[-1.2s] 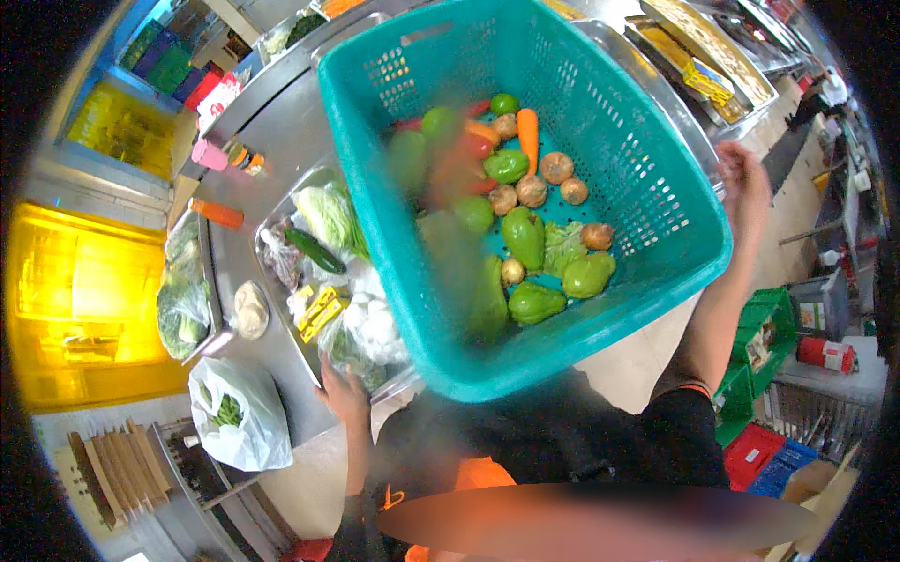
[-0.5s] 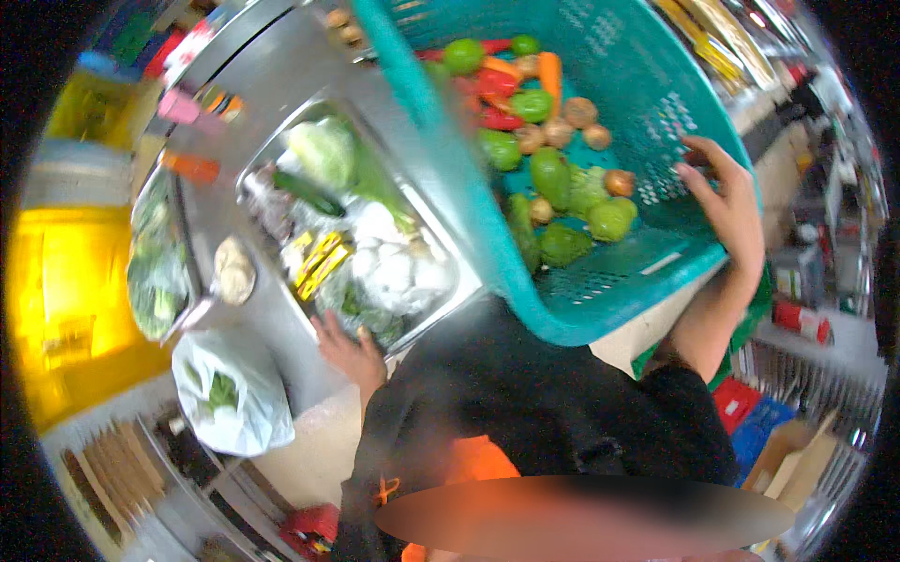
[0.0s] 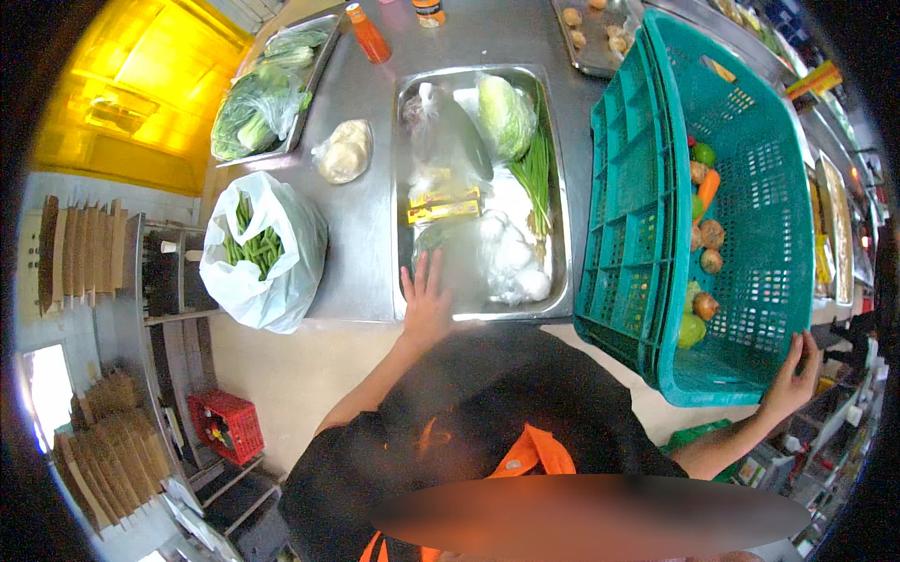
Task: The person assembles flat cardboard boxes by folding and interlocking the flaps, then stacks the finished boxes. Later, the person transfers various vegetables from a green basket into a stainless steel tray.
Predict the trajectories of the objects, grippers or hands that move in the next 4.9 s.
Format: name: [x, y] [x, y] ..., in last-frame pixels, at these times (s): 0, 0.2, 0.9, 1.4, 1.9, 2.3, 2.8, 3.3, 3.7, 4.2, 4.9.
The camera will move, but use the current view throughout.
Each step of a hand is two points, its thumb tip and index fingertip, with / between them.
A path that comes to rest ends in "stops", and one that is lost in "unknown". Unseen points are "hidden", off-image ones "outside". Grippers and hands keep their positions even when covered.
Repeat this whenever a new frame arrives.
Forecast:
green plastic basket: [696, 218] [696, 218] [696, 218] [696, 218] [696, 218] [691, 197] [695, 199] [678, 187] [608, 189] [517, 180] [506, 158]
steel tray of cabbage and bagged vegetables: [480, 194] [476, 189] [504, 110] [515, 55] [528, 18] [538, 16] [641, 17] stops
small bag of pale yellow vegetables: hidden hidden hidden hidden hidden hidden [668, 196] [618, 237] [567, 268] [474, 266] [454, 209]
green chayote: hidden hidden hidden hidden hidden hidden hidden [627, 163] [593, 182] [504, 176] [536, 103]
left hand: [478, 321]/[459, 264] [475, 317]/[461, 254] [493, 215]/[500, 193] [513, 135]/[516, 116] [542, 79]/[542, 61] [546, 78]/[542, 51] [643, 168]/[638, 94] [588, 244]/[620, 206] [471, 248]/[469, 179] [301, 312]/[338, 262] [272, 327]/[285, 242]
right hand: [796, 338]/[802, 329] [781, 345]/[781, 335] [784, 353]/[782, 346] [785, 365]/[783, 359] [778, 382]/[779, 377] [769, 325]/[769, 322] [697, 325]/[715, 308] [800, 325]/[806, 269] [743, 363]/[765, 293] [664, 313]/[704, 231] [641, 326]/[680, 254]

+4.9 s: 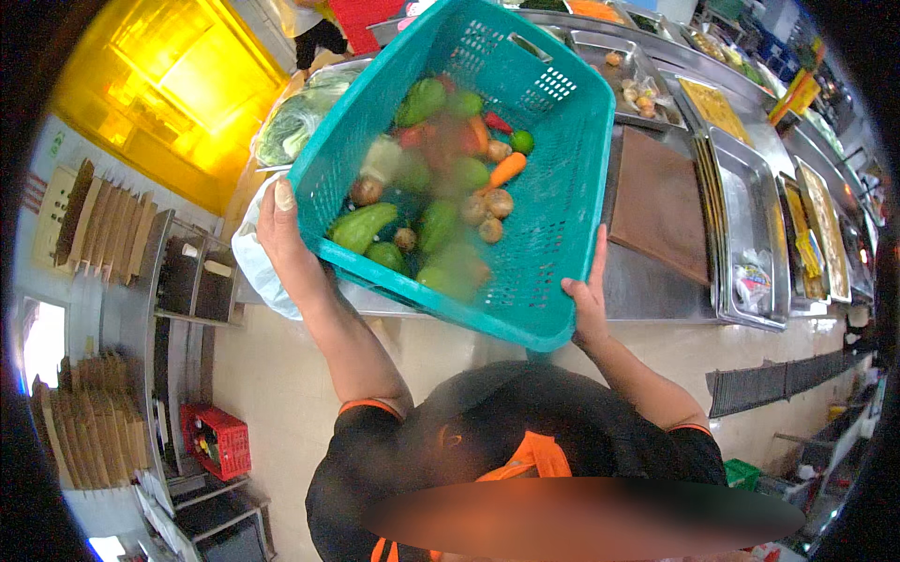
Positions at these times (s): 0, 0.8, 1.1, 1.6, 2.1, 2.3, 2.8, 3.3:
green plastic basket: [453, 169] [434, 167] [454, 174] [452, 165] [454, 163] [454, 166] [428, 190] [420, 169]
small bag of pale yellow vegetables: [381, 157] [464, 122] [510, 154] [584, 179] [620, 193] [599, 70] hidden hidden
green chayote: [420, 101] [504, 148] [525, 165] [529, 159] [532, 155] [532, 192] [491, 212] [520, 244]
red pepper: hidden [534, 169] [540, 189] [546, 178] [551, 170] [559, 167] [520, 183] [550, 234]
left hand: [280, 183]/[297, 166] [346, 221]/[339, 207] [406, 254]/[385, 245] [404, 264]/[384, 248] [402, 261]/[373, 252] [397, 264]/[372, 253] [495, 315]/[469, 285] [489, 283]/[478, 255]
right hand: [565, 287]/[600, 228] [534, 286]/[522, 278] [521, 210]/[512, 192] [473, 167]/[471, 147] [612, 175]/[612, 164] [606, 87]/[615, 71] [509, 230]/[500, 203] [534, 267]/[537, 243]

